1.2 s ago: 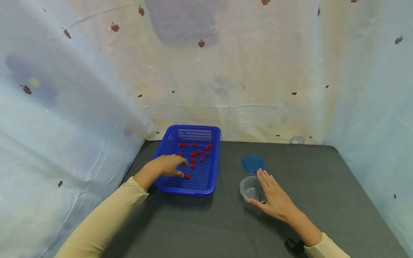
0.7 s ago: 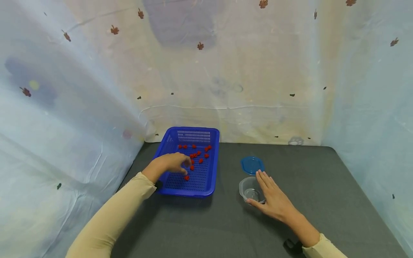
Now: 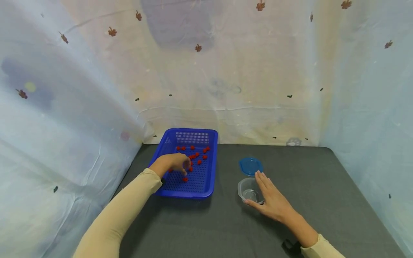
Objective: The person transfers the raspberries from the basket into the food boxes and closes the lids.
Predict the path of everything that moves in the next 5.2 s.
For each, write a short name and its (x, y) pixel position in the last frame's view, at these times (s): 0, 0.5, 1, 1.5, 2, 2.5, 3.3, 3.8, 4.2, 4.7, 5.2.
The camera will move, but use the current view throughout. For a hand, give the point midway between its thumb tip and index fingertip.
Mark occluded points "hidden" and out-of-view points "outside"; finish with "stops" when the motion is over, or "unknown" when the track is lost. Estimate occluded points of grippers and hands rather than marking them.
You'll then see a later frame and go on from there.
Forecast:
red raspberry: (185, 179) (185, 179) (185, 180) (185, 179) (189, 171) (197, 162) (223, 166) (235, 171) (242, 176) (246, 178) (256, 198)
left hand: (185, 174) (182, 178) (181, 180) (181, 180) (185, 173) (195, 165) (220, 170) (233, 175) (240, 180) (244, 181) (236, 173)

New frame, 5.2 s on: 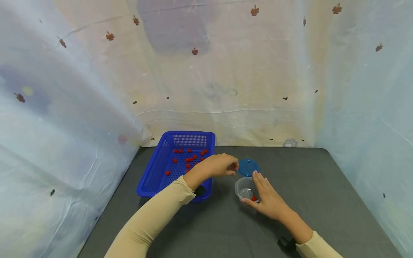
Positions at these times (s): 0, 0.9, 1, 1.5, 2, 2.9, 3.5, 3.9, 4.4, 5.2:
red raspberry: (187, 171) (187, 171) (187, 171) (187, 171) (187, 171) (187, 171) (188, 173) (189, 171) (194, 166) (209, 163)
left hand: (233, 174) (202, 161) (199, 161) (192, 162) (188, 166) (186, 173) (186, 174) (187, 172) (190, 166) (207, 164)

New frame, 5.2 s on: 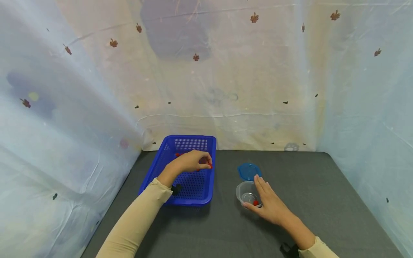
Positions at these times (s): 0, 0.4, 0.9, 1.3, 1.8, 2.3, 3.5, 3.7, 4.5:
red raspberry: (210, 166) (221, 170) (232, 176) (241, 183) (245, 191) (254, 204) stops
left hand: (208, 168) (219, 172) (230, 179) (239, 185) (244, 190) (237, 181) (196, 165) (189, 165) (174, 170)

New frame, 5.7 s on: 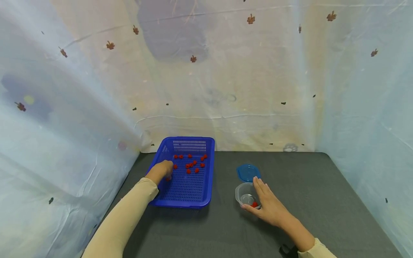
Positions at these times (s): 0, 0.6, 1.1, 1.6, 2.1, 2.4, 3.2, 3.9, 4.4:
red raspberry: hidden hidden (169, 178) (174, 175) (180, 171) (183, 169) (196, 168) (215, 170) (229, 176)

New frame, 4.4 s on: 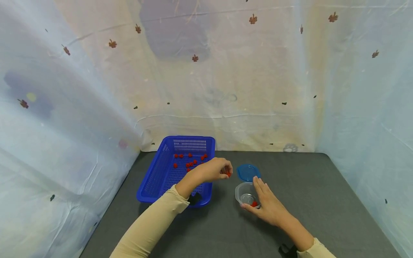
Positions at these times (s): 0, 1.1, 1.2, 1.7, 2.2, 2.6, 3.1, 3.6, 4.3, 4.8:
red raspberry: (229, 175) (244, 203) stops
left hand: (227, 177) (243, 189) (241, 188) (228, 174) (215, 166) (203, 163) (195, 163) (190, 165) (187, 168) (188, 171)

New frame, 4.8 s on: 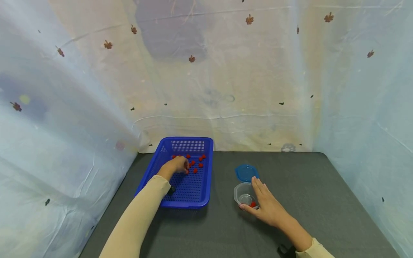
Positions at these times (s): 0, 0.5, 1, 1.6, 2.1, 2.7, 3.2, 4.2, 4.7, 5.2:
red raspberry: (187, 172) (187, 172) (187, 171) (192, 164) (195, 161) (209, 162) (222, 167) (240, 183) (246, 199) (246, 199)
left hand: (186, 172) (185, 173) (185, 172) (188, 165) (193, 162) (207, 163) (220, 169) (238, 185) (242, 189) (235, 180)

